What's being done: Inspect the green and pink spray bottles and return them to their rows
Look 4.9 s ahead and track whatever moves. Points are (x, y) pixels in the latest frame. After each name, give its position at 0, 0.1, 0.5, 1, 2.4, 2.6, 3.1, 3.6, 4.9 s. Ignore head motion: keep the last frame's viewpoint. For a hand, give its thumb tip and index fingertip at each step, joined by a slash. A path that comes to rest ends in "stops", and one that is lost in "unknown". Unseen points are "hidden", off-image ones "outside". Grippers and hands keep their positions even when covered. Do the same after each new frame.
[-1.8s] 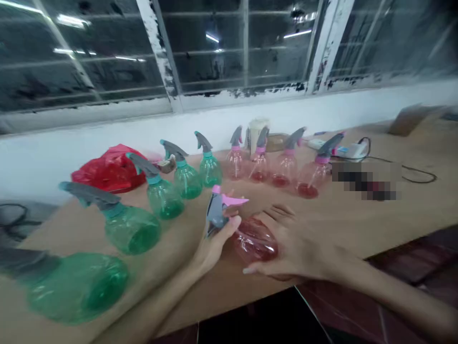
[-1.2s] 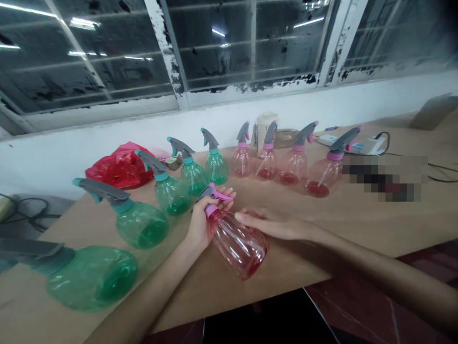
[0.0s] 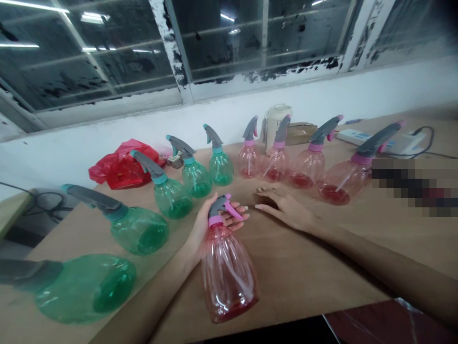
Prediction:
pink spray bottle: (227, 266) (226, 267) (218, 270) (229, 275) (235, 270) (230, 263) (230, 272) (231, 258) (408, 208)
left hand: (218, 195)/(236, 202) (220, 196)/(235, 203) (215, 190)/(232, 207) (221, 197)/(244, 211) (216, 200)/(227, 210) (215, 197)/(233, 204) (219, 200)/(235, 207) (213, 192)/(225, 197) unknown
right hand: (260, 208)/(256, 195) (260, 208)/(256, 195) (260, 208)/(256, 196) (259, 208)/(260, 196) (259, 211)/(261, 190) (260, 211)/(260, 190) (260, 212)/(260, 192) (256, 227)/(250, 216) (381, 222)/(414, 190)

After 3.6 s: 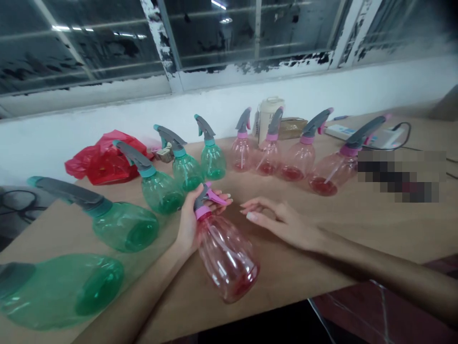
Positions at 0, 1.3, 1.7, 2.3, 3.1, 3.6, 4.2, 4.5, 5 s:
pink spray bottle: (224, 250) (386, 197) (369, 197) stops
green spray bottle: (59, 290) (59, 290) (59, 290) (62, 333) (243, 235) (252, 256) (263, 256) (265, 242) (264, 250)
right hand: (248, 219)/(242, 209) (363, 210)/(392, 180) unknown

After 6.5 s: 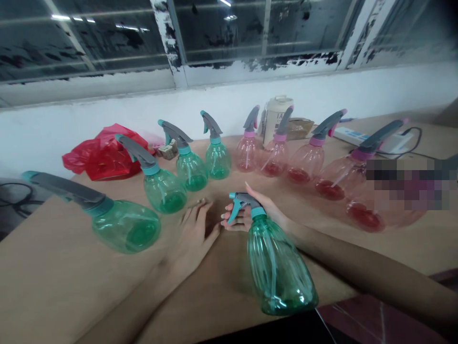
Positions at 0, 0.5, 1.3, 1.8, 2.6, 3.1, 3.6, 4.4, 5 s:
green spray bottle: (276, 261) (275, 266) (274, 265) (275, 279) (272, 274) (272, 271) (243, 256) (63, 311) (78, 294)
green spray bottle: (124, 225) (124, 225) (124, 225) (124, 225) (124, 225) (124, 225) (124, 225) (124, 225) (131, 234)
left hand: (217, 223)/(213, 204) (217, 221)/(213, 205) (216, 223)/(212, 205) (217, 222)/(213, 205) (217, 225)/(213, 206) (217, 224)/(214, 207) (241, 287)/(225, 227) (69, 341)/(39, 293) (66, 333)/(36, 286)
right hand: (246, 185)/(230, 206) (243, 189)/(240, 210) (244, 186)/(229, 207) (241, 194)/(235, 219) (243, 190)/(227, 214) (243, 188)/(229, 211) (212, 213)/(205, 211) (98, 258)/(119, 229) (94, 247)/(118, 213)

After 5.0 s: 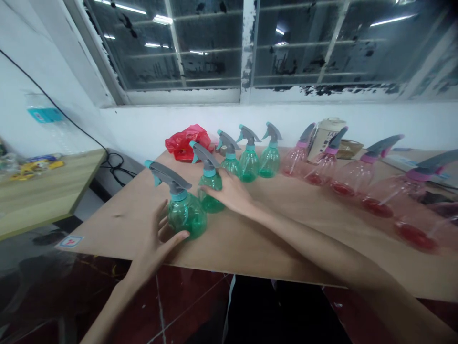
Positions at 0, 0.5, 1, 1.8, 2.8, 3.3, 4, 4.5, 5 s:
green spray bottle: (211, 191) (258, 210) (314, 215) (321, 221) (338, 236) (340, 239) (332, 235) (343, 240) (330, 237)
left hand: (186, 229)/(168, 202) (168, 244)/(160, 249) (326, 239)/(303, 200) (296, 204)/(293, 203) (289, 207)/(282, 194) stops
right hand: (202, 187)/(211, 174) (257, 209)/(260, 187) (327, 205)/(327, 193) (315, 187)/(303, 179) (316, 177)/(306, 185) (315, 179)/(308, 184) (317, 176)/(308, 183) (320, 176)/(310, 186) (317, 177)/(306, 184)

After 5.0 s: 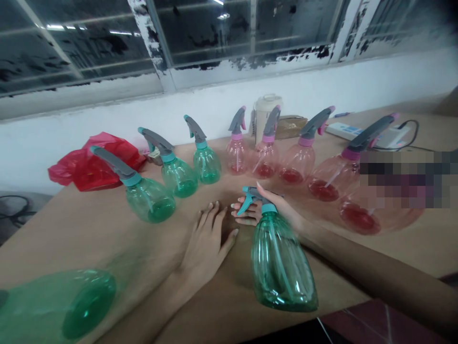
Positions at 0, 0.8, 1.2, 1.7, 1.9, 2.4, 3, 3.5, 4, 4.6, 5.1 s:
green spray bottle: (281, 258) (293, 263) (287, 255) (278, 252) (282, 253) (288, 260) (283, 262) (291, 268) (285, 261) (266, 258) (176, 257)
left hand: (234, 231)/(227, 210) (234, 230)/(228, 210) (235, 231)/(228, 211) (235, 232)/(228, 211) (235, 232)/(228, 210) (235, 231)/(229, 210) (235, 232)/(228, 211) (234, 232)/(229, 211) (235, 231)/(229, 210) (237, 253)/(249, 234) (187, 285)/(159, 238)
right hand: (255, 186)/(245, 197) (256, 187)/(246, 201) (260, 181)/(242, 196) (267, 176)/(242, 192) (263, 178)/(245, 191) (258, 184)/(253, 198) (266, 178)/(243, 197) (264, 180)/(245, 204) (268, 176)/(252, 197) (252, 193)/(233, 192) (92, 284)/(109, 229)

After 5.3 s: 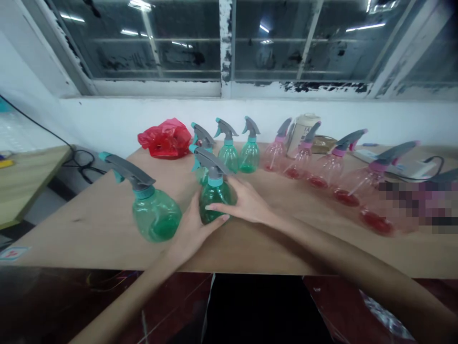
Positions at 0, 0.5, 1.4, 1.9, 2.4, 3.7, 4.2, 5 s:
green spray bottle: (216, 201) (195, 192) (185, 187) stops
green spray bottle: (203, 166) (203, 166) (209, 171) (218, 177) (262, 198) (296, 220) (297, 222) (301, 224)
left hand: (225, 213)/(210, 185) (208, 278)/(203, 238) (218, 270)/(218, 240) (226, 255)/(225, 231) unknown
right hand: (209, 207)/(211, 175) (185, 200)/(193, 171) (206, 162)/(215, 156) (213, 171)/(225, 162) (271, 198)/(274, 181) (285, 170)/(274, 177) (287, 169)/(274, 178) (286, 170)/(281, 176)

